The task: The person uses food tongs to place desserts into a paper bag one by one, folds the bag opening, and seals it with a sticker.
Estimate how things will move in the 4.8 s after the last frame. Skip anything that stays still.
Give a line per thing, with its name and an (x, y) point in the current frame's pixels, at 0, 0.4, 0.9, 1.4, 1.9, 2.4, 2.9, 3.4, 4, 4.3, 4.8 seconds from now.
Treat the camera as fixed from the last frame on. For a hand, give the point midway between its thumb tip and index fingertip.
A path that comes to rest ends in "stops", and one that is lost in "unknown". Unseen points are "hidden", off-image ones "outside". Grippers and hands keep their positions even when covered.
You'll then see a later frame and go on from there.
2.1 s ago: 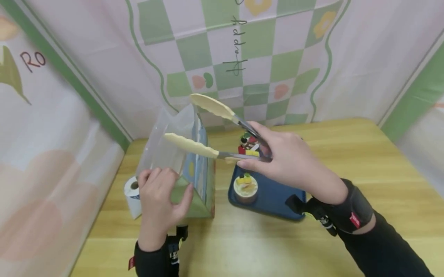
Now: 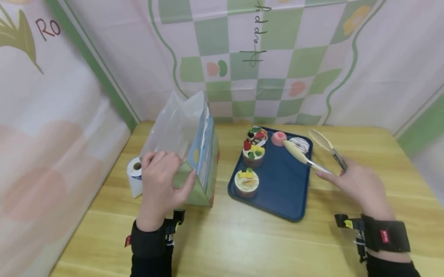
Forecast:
metal food tongs with cream tips: (316, 155) (318, 161) (312, 161) (314, 160) (317, 158) (315, 155) (315, 151) (313, 145) (306, 137) (300, 132) (287, 127)
white donut with chocolate stripes: (299, 145) (299, 145) (299, 145) (301, 146) (304, 144) (300, 139) (299, 135) (295, 125) (285, 113) (277, 109) (262, 104)
right hand: (336, 166) (337, 169) (332, 170) (331, 169) (335, 166) (334, 162) (334, 160) (333, 154) (325, 149) (320, 141) (309, 140)

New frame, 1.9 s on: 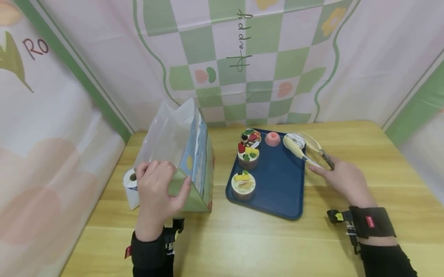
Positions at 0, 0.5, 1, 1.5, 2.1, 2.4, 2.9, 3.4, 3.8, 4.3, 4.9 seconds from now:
metal food tongs with cream tips: (311, 155) (308, 152) (307, 148) (305, 142) (296, 134) (291, 130) (277, 127) (262, 128) (250, 128) (240, 129) (218, 139)
white donut with chocolate stripes: (295, 142) (291, 137) (289, 133) (284, 124) (272, 113) (264, 110) (249, 106) (234, 107) (221, 107) (209, 105) (187, 119)
right hand: (328, 161) (326, 157) (327, 154) (324, 149) (316, 145) (310, 137) (299, 137) (285, 137) (276, 135) (265, 137) (244, 146)

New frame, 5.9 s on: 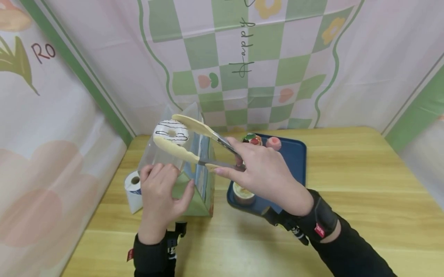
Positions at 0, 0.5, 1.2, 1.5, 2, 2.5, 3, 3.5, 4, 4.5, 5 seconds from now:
metal food tongs with cream tips: (203, 152) (217, 149) (250, 162) (256, 170) (259, 186) (261, 192) (262, 195) (263, 197) stops
cream cupcake with mango topping: (243, 193) (243, 193) (243, 193) (243, 193) (243, 193) (243, 193) (243, 193) (243, 193) (243, 193) (243, 186) (246, 184)
right hand: (230, 155) (243, 153) (272, 166) (279, 175) (282, 189) (283, 194) (282, 197) (283, 200) stops

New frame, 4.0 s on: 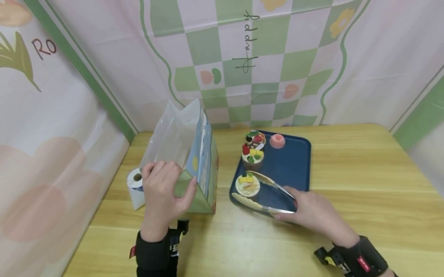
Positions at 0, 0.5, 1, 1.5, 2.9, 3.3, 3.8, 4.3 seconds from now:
metal food tongs with cream tips: (268, 199) (267, 199) (268, 198) (269, 190) (268, 166) (263, 157) (251, 147) (229, 139)
cream cupcake with mango topping: (248, 185) (248, 185) (250, 183) (251, 175) (247, 148) (241, 136) (226, 125) (199, 117)
right hand: (287, 203) (286, 201) (288, 202) (289, 195) (293, 173) (290, 163) (279, 153) (259, 141)

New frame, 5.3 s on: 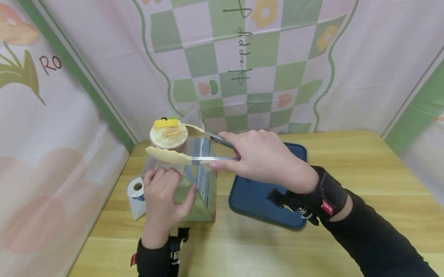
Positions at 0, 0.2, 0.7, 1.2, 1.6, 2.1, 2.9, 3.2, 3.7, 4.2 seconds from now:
metal food tongs with cream tips: (196, 150) (195, 150) (195, 145) (208, 151) (225, 154) (248, 155) (257, 163) (260, 165) (264, 167) (267, 168)
cream cupcake with mango topping: (169, 135) (169, 134) (183, 168) stops
right hand: (225, 150) (223, 149) (224, 147) (235, 154) (249, 156) (269, 158) (279, 171) (282, 173) (286, 173) (288, 174)

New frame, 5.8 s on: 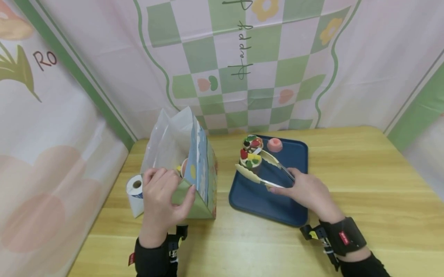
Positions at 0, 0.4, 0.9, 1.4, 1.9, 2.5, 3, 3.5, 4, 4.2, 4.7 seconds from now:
metal food tongs with cream tips: (267, 175) (267, 175) (267, 174) (267, 173) (270, 171) (271, 169) (271, 167) (273, 159) (276, 154) (276, 152) (275, 149)
cupcake with strawberry and mixed fruit: (250, 159) (250, 159) (250, 159) (251, 159) (254, 157) (255, 156) (254, 153) (254, 144) (255, 136) (255, 134) (251, 129)
right hand: (288, 178) (288, 180) (287, 180) (289, 178) (290, 176) (291, 176) (292, 173) (295, 166) (298, 163) (299, 162) (297, 158)

